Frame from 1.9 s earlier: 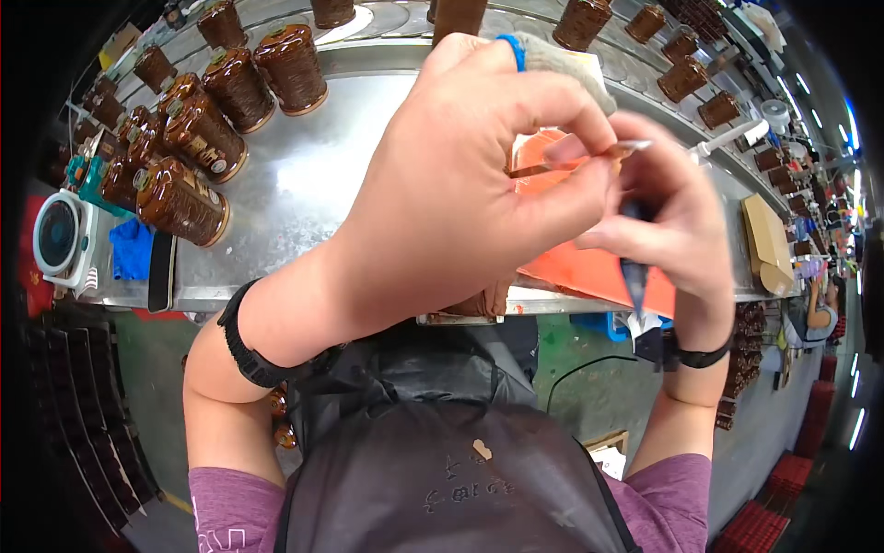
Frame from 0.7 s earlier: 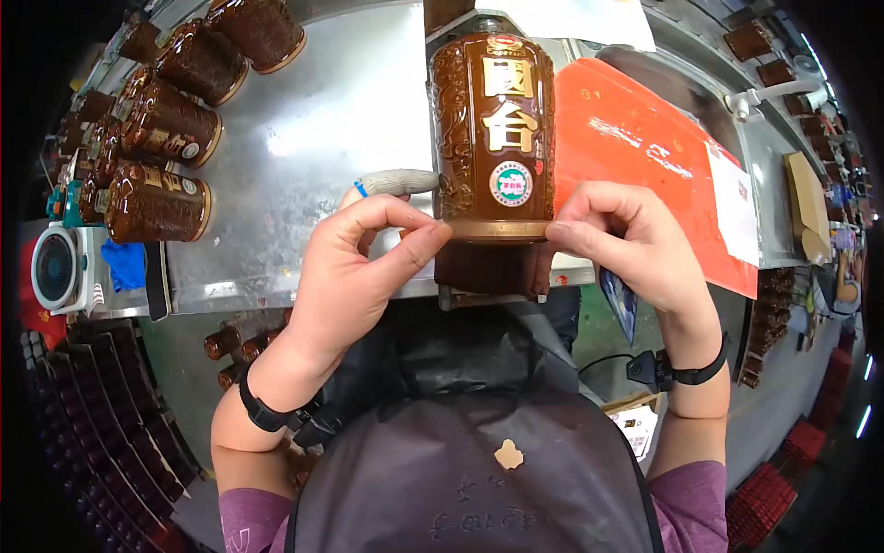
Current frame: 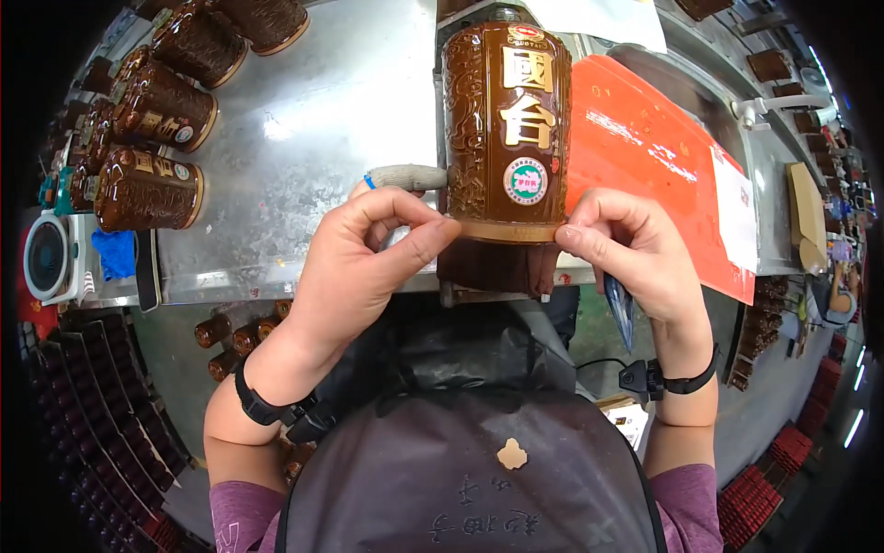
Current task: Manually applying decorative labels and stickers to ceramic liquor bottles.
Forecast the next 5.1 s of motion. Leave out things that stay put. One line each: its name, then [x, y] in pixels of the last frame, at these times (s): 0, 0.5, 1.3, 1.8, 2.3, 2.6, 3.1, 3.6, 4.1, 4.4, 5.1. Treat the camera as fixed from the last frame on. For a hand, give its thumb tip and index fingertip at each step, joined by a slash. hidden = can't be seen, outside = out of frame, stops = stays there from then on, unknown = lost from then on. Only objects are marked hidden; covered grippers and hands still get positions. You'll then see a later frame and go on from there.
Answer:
thin gold decorative label strip: [508, 232] [507, 233] [508, 234] [509, 234] [511, 236] [512, 237] [507, 234] [515, 234] [525, 234] [527, 234] [541, 230]
left hand: [447, 230]/[445, 232] [451, 232]/[444, 233] [451, 233]/[442, 236] [450, 234]/[443, 235] [454, 229]/[446, 234] [455, 229]/[447, 234] [450, 230]/[446, 232] [454, 225]/[451, 223] [460, 225]/[455, 232] [459, 223]/[456, 232] [468, 303]/[503, 279]
right hand: [561, 233]/[567, 249] [561, 233]/[568, 249] [557, 235]/[570, 251] [556, 235]/[573, 249] [561, 236]/[579, 248] [561, 238]/[579, 248] [557, 233]/[576, 247] [567, 238]/[589, 248] [579, 237]/[598, 246] [581, 240]/[598, 245] [590, 239]/[605, 239]

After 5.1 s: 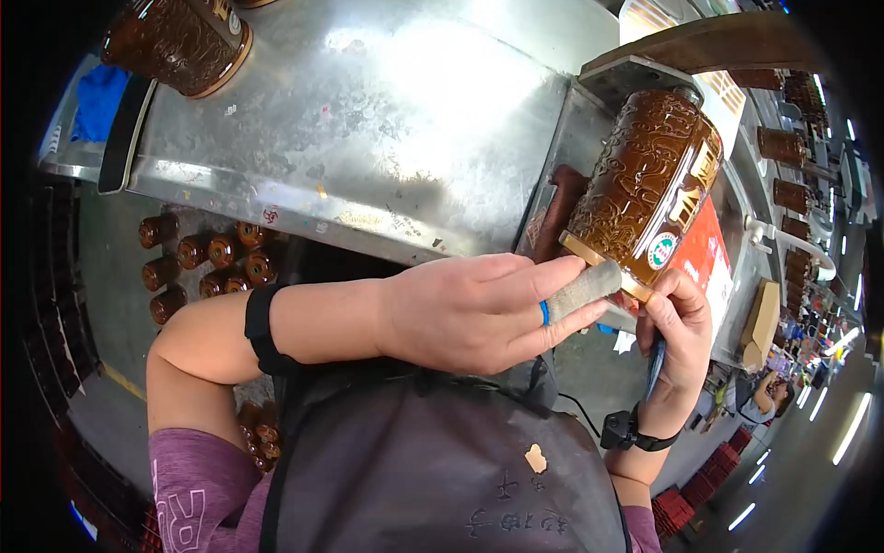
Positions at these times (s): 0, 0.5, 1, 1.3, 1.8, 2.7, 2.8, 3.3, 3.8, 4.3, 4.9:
thin gold decorative label strip: [619, 276] [611, 270] [621, 279] [620, 281] [616, 279] [630, 287] [629, 287] [612, 274] [624, 281] [609, 281] [597, 275]
left hand: [535, 316]/[584, 310] [521, 285]/[570, 237] [578, 261]/[568, 180] [586, 270]/[568, 187] [586, 255]/[571, 190] [551, 326]/[593, 307] [550, 325]/[592, 305] [524, 305]/[569, 269] [522, 296]/[585, 268] [520, 296]/[579, 278] [583, 298]/[649, 283]

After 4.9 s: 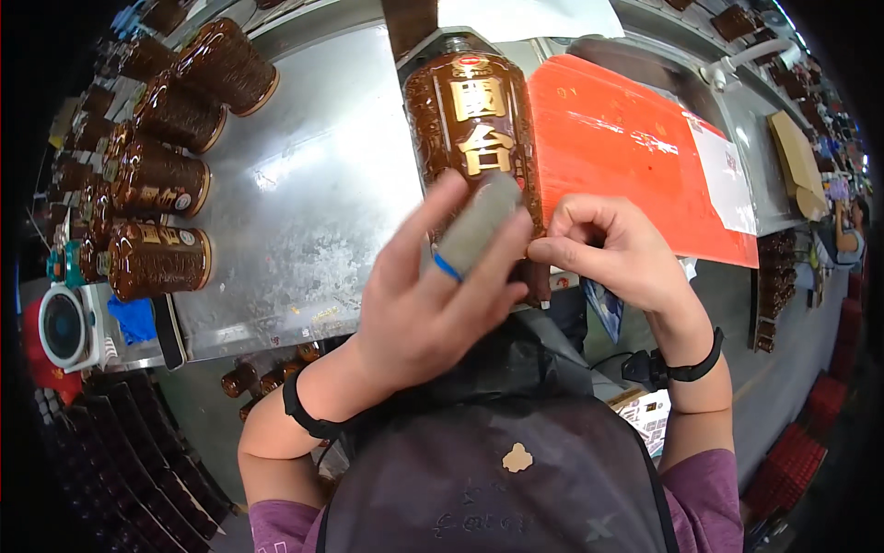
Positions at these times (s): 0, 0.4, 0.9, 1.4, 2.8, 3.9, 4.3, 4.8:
thin gold decorative label strip: [506, 254] [494, 256] [501, 260] [506, 257] [495, 264] [503, 263] [492, 266] [500, 263]
dark blue plastic scraper: [605, 304] [616, 297] [604, 293] [593, 298] [601, 290] [625, 305] [608, 294] [605, 288]
left hand: [496, 285]/[526, 236] [446, 248]/[446, 173] [455, 308]/[471, 279] [472, 307]/[499, 287] [457, 319]/[452, 273] [456, 248]/[434, 180] [463, 262]/[431, 180] [485, 262]/[404, 155]
right hand: [535, 247]/[559, 261] [549, 244]/[566, 252] [536, 245]/[556, 253] [530, 254]/[546, 253] [538, 242]/[552, 250] [565, 253]/[581, 257] [549, 245]/[561, 248] [545, 242]/[553, 242]

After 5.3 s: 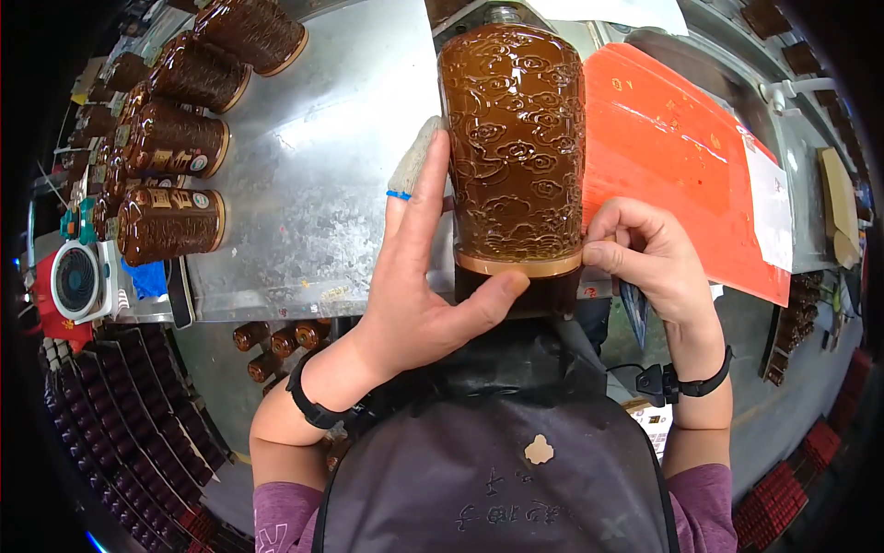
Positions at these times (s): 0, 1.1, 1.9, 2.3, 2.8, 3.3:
thin gold decorative label strip: [522, 267] [550, 267] [528, 267] [526, 266] [530, 260] [523, 263]
dark blue plastic scraper: [633, 310] [678, 343] [629, 308] [627, 310] [619, 308] [629, 311]
left hand: [516, 279]/[440, 137] [489, 252]/[446, 127] [470, 316]/[484, 289] [462, 311]/[481, 292] [505, 303]/[531, 296] [483, 241]/[505, 170]
right hand: [579, 250]/[588, 249] [639, 263]/[645, 265] [581, 242]/[582, 248] [576, 242]/[578, 250] [572, 242]/[569, 250] [580, 244]/[588, 250]

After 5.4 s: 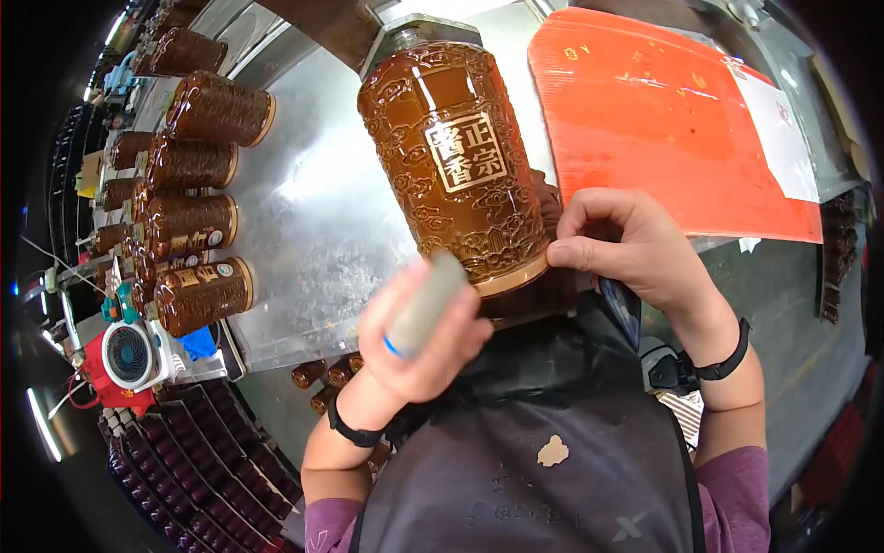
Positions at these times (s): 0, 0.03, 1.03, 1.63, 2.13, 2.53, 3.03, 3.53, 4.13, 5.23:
thin gold decorative label strip: [510, 279] [512, 278] [499, 282] [492, 282] [503, 269] [505, 261] [470, 277] [494, 274] stops
dark blue plastic scraper: [622, 308] [622, 307] [625, 315] [631, 297] [615, 305] [606, 307] [554, 266] [589, 263] [607, 248] [584, 267]
left hand: [468, 297]/[455, 258] [476, 315]/[474, 290] [473, 268]/[438, 200] [454, 273]/[396, 207] [464, 334]/[468, 314] [501, 303]/[530, 298] [479, 256]/[448, 168] [460, 249]/[418, 171] [477, 262]/[409, 183] [490, 258]/[428, 167]
right hand: [548, 249]/[567, 258] [548, 249]/[567, 258] [550, 257]/[568, 260] [564, 234]/[571, 237] [554, 223]/[537, 215] [544, 229]/[522, 214] [554, 269]/[547, 215] [583, 247]/[592, 225] [598, 237]/[604, 220] [574, 249]/[578, 225]

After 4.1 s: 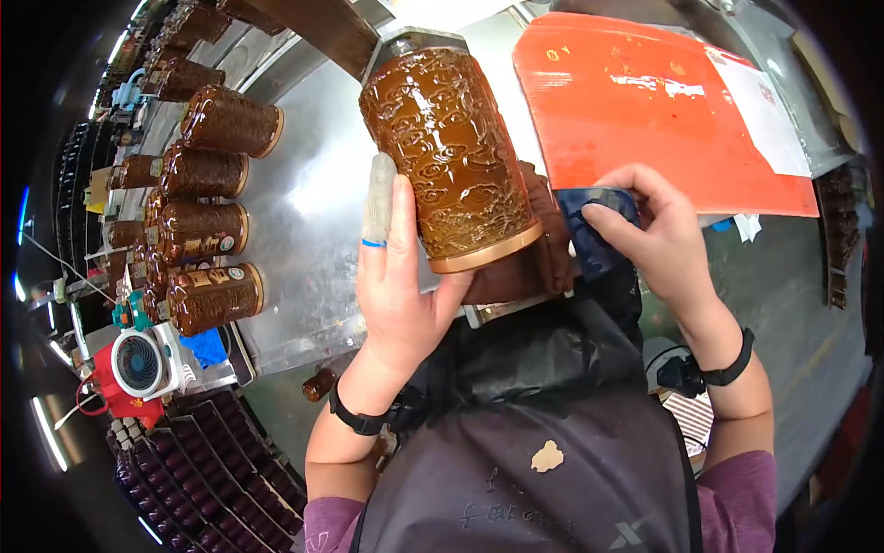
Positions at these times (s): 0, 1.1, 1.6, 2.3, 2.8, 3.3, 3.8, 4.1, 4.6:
thin gold decorative label strip: [488, 253] [484, 255] [481, 256] [487, 254] [488, 254] [496, 252] [524, 239] [510, 246] [484, 258]
dark blue plastic scraper: [595, 228] [573, 244] [575, 247] [563, 244] [560, 244] [616, 235] [573, 272] [627, 232] [581, 242]
left hand: [473, 251]/[405, 174] [485, 247]/[420, 157] [488, 254]/[421, 171] [483, 234]/[452, 150] [497, 241]/[456, 151] [457, 292]/[436, 252] [472, 279]/[496, 269] [507, 273]/[515, 230] [472, 240]/[402, 165]
right hand: [585, 218]/[591, 202] [561, 227]/[563, 205] [566, 232]/[565, 209] [554, 236]/[549, 213] [552, 236]/[549, 213] [609, 199]/[597, 185] [548, 252]/[542, 210] [606, 192]/[597, 173] [569, 236]/[570, 212]

